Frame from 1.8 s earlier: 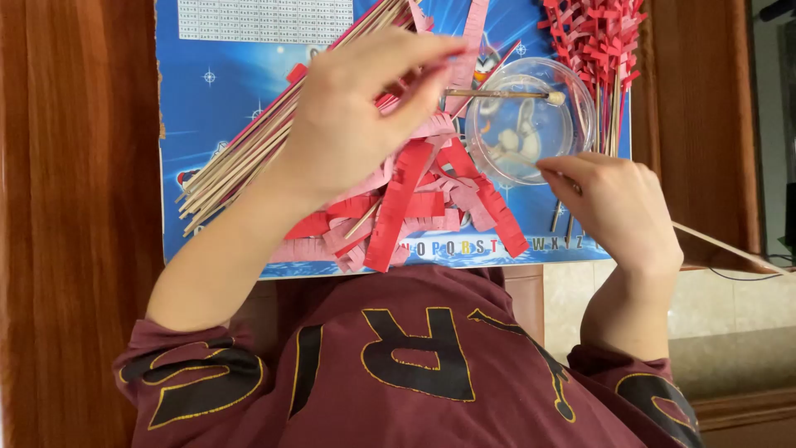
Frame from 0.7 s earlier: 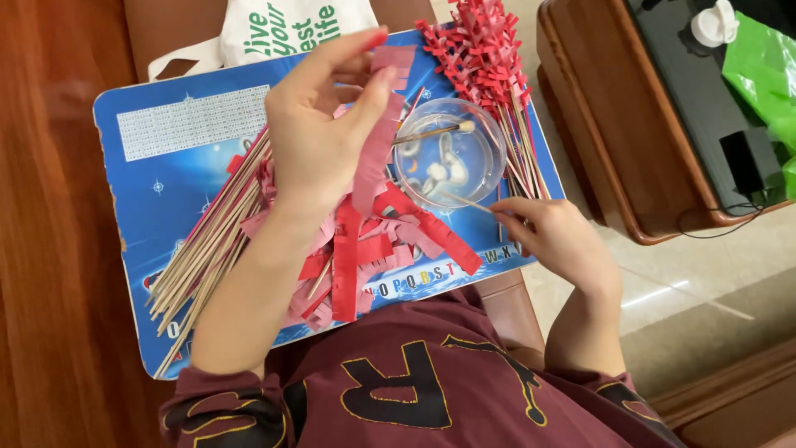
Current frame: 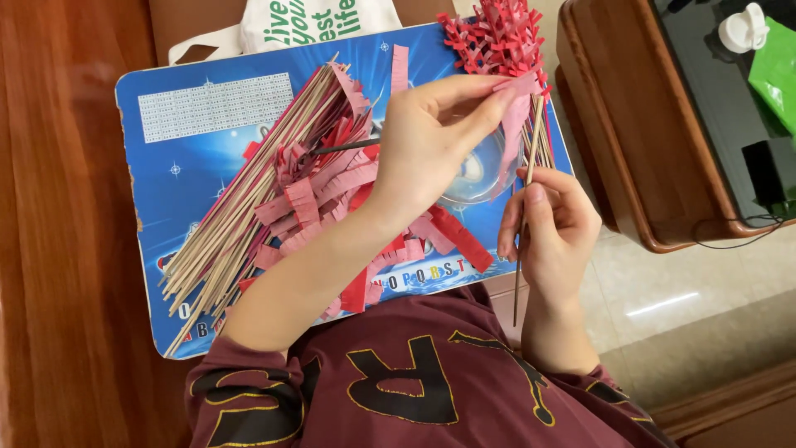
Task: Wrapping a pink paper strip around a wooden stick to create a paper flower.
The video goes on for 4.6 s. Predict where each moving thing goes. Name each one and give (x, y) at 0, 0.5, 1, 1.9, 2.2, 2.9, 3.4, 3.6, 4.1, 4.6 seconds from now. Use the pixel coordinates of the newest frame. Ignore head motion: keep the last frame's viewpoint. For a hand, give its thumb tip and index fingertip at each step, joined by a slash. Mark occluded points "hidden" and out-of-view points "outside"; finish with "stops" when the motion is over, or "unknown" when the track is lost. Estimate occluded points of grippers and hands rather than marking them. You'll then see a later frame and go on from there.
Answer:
wooden stick: (525, 212) (518, 209) (517, 208) (516, 217) (514, 217) (500, 212) stops
pink and red fringed paper strip: (514, 124) (517, 115) (515, 124) (516, 128) (511, 129) (509, 143) (509, 152) (504, 149) (505, 136) (510, 143)
left hand: (501, 100)/(506, 80) (500, 111)/(516, 98) (497, 125)/(509, 99) (493, 137)/(503, 116) (491, 138)/(502, 119) (473, 131)/(481, 113) (475, 132)/(480, 114) (476, 133)/(478, 117) (479, 130)/(486, 109) (480, 128)/(490, 110)
right hand: (534, 188)/(521, 174) (526, 187)/(517, 171) (522, 188)/(516, 172) (518, 199)/(512, 182) (516, 197)/(512, 182) (493, 201)/(501, 184) (490, 203)/(496, 189) (494, 204)/(497, 191) (490, 192)/(501, 181) (501, 201)/(498, 187)

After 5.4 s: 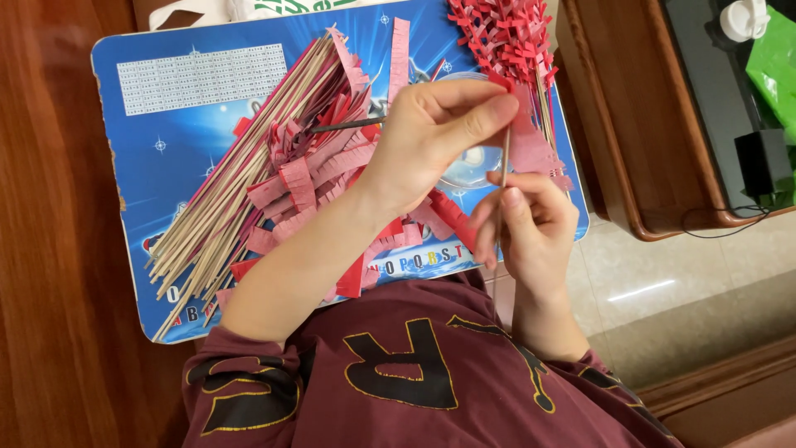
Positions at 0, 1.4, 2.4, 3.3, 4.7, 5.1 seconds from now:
wooden stick: (502, 193) (484, 171) (479, 153) (476, 148) (480, 140) (482, 141)
pink and red fringed paper strip: (526, 137) (496, 102) (476, 91) (490, 84) (486, 74) (492, 74)
left hand: (500, 112)/(518, 104) (467, 78)/(490, 70) (450, 58)/(482, 54) (463, 72)/(483, 55) (466, 65)/(485, 56) (466, 72)/(484, 70)
right hand: (514, 192)/(495, 177) (497, 191)/(488, 171) (492, 191)/(485, 173) (491, 193)/(483, 164) (484, 187)/(487, 162) (487, 187)/(479, 168)

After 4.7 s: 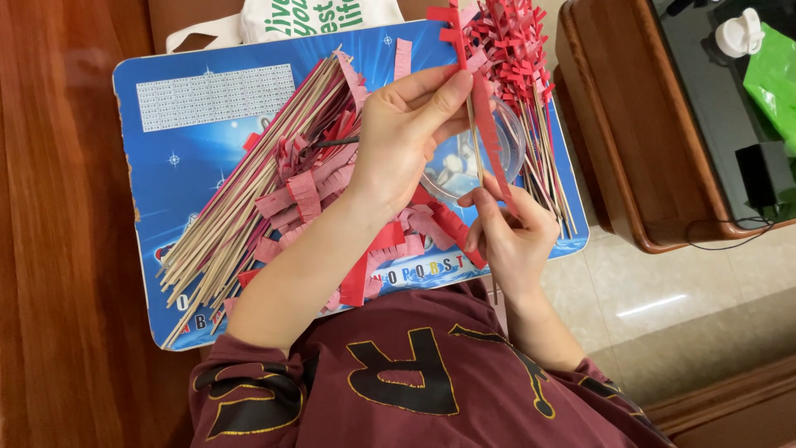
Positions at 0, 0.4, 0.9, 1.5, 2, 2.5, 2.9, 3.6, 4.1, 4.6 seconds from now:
wooden stick: (475, 152) (477, 152) (485, 146) (481, 144) (474, 139) (485, 140) (487, 140) (473, 137) (483, 135) (473, 133)
pink and red fringed paper strip: (476, 90) (482, 90) (494, 86) (488, 87) (470, 79) (488, 76) (487, 74) (472, 68) (482, 69) (469, 63)
left hand: (456, 81)/(475, 72) (457, 88)/(475, 85) (472, 106)/(492, 94) (472, 113)/(492, 104) (462, 96)/(478, 90) (467, 104)/(492, 99) (476, 108)/(497, 102) (461, 91)/(478, 84) (467, 103)/(490, 97) (463, 93)/(475, 89)
right hand: (480, 196)/(482, 173) (483, 196)/(475, 179) (496, 194)/(473, 183) (488, 193)/(462, 191) (480, 192)/(483, 175) (491, 192)/(481, 183) (501, 189)/(478, 184) (479, 196)/(481, 174) (499, 194)/(488, 180) (477, 192)/(481, 166)

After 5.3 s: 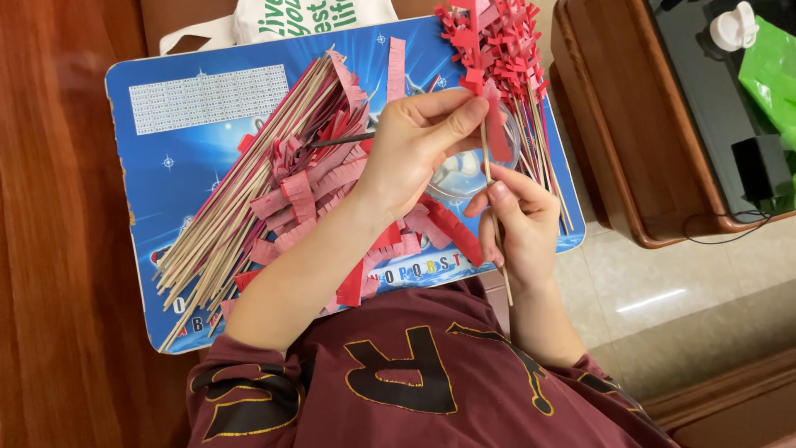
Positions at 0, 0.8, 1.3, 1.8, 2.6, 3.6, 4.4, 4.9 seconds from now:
wooden stick: (484, 137) (488, 135) (465, 124) (447, 115) (461, 124) (476, 124) (495, 123) (501, 124)
pink and red fringed paper strip: (479, 62) (482, 61) (458, 57) (432, 56) (457, 64) (462, 62) (486, 64) (493, 70)
left hand: (475, 104)/(495, 102) (478, 105)/(496, 104) (453, 86)/(462, 77) (434, 75)/(441, 70) (457, 104)/(461, 94) (457, 90)/(466, 77) (486, 123)/(501, 109) (495, 143)/(509, 145)
right hand: (502, 187)/(485, 166) (504, 180)/(487, 157) (501, 147)/(493, 127) (499, 151)/(488, 149) (548, 146)/(510, 122) (485, 162)/(482, 148) (513, 171)/(499, 159) (515, 175)/(491, 173)

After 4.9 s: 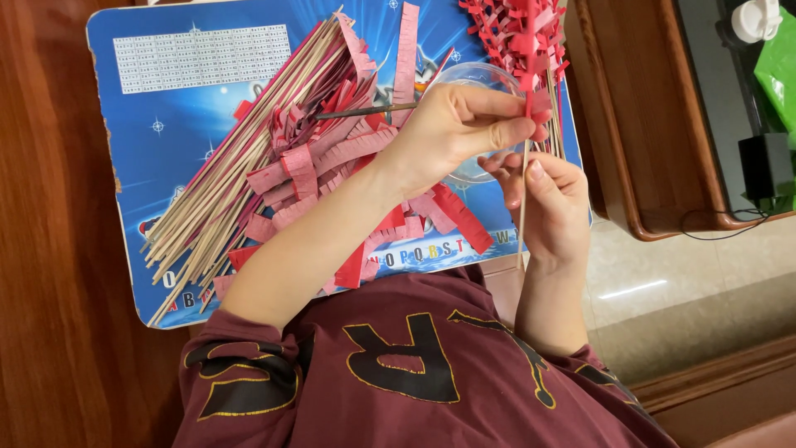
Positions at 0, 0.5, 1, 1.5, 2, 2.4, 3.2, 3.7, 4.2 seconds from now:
wooden stick: (529, 109) (524, 106) (532, 110) (520, 107) (509, 107) (527, 105) (559, 107) (568, 90) (561, 86)
pink and red fringed paper strip: (530, 50) (534, 49) (551, 52) (528, 51) (506, 36) (532, 41) (551, 41) (559, 26) (550, 20)
left hand: (523, 131)/(538, 133) (523, 115)/(533, 114) (521, 126)/(544, 128) (513, 126)/(531, 132) (510, 105)/(526, 97) (522, 116)/(539, 113) (364, 223)/(384, 204) (252, 111)/(247, 84) (267, 119)/(263, 114)
right hand: (536, 166)/(510, 162) (509, 164)/(501, 154) (511, 178)/(490, 172) (522, 176)/(489, 181) (508, 163)/(506, 155) (524, 167)/(506, 165) (562, 128)/(565, 126) (574, 120)/(575, 112) (567, 124)/(562, 115)

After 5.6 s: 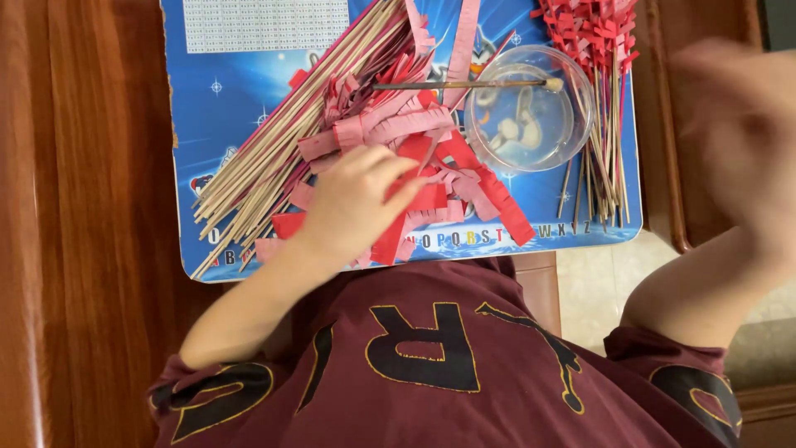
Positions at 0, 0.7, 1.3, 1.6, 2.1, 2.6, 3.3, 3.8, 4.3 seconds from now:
wooden stick with a pink side: hidden (662, 151) (652, 177) (641, 183) (641, 190) (601, 211) (513, 171) (450, 187) (460, 177)
red and pink fringed paper strip: (398, 205) (398, 207) (401, 202) (391, 209) (383, 190) (378, 198) (344, 137) (322, 129) (208, 109)
left hand: (421, 180)/(414, 163) (411, 157)/(403, 156) (426, 161)/(409, 146) (409, 154)/(404, 149) (405, 135)/(398, 128) (414, 136)/(397, 130) (356, 75)/(350, 57) (311, 69)/(302, 54) (152, 52)/(142, 48)
right hand: (707, 104)/(699, 92) (574, 121)/(568, 116) (563, 140)/(558, 133) (556, 146)/(551, 137) (558, 147)/(553, 141) (519, 178)/(508, 161) (503, 145)/(491, 136) (437, 148)/(423, 142) (450, 136)/(441, 136)

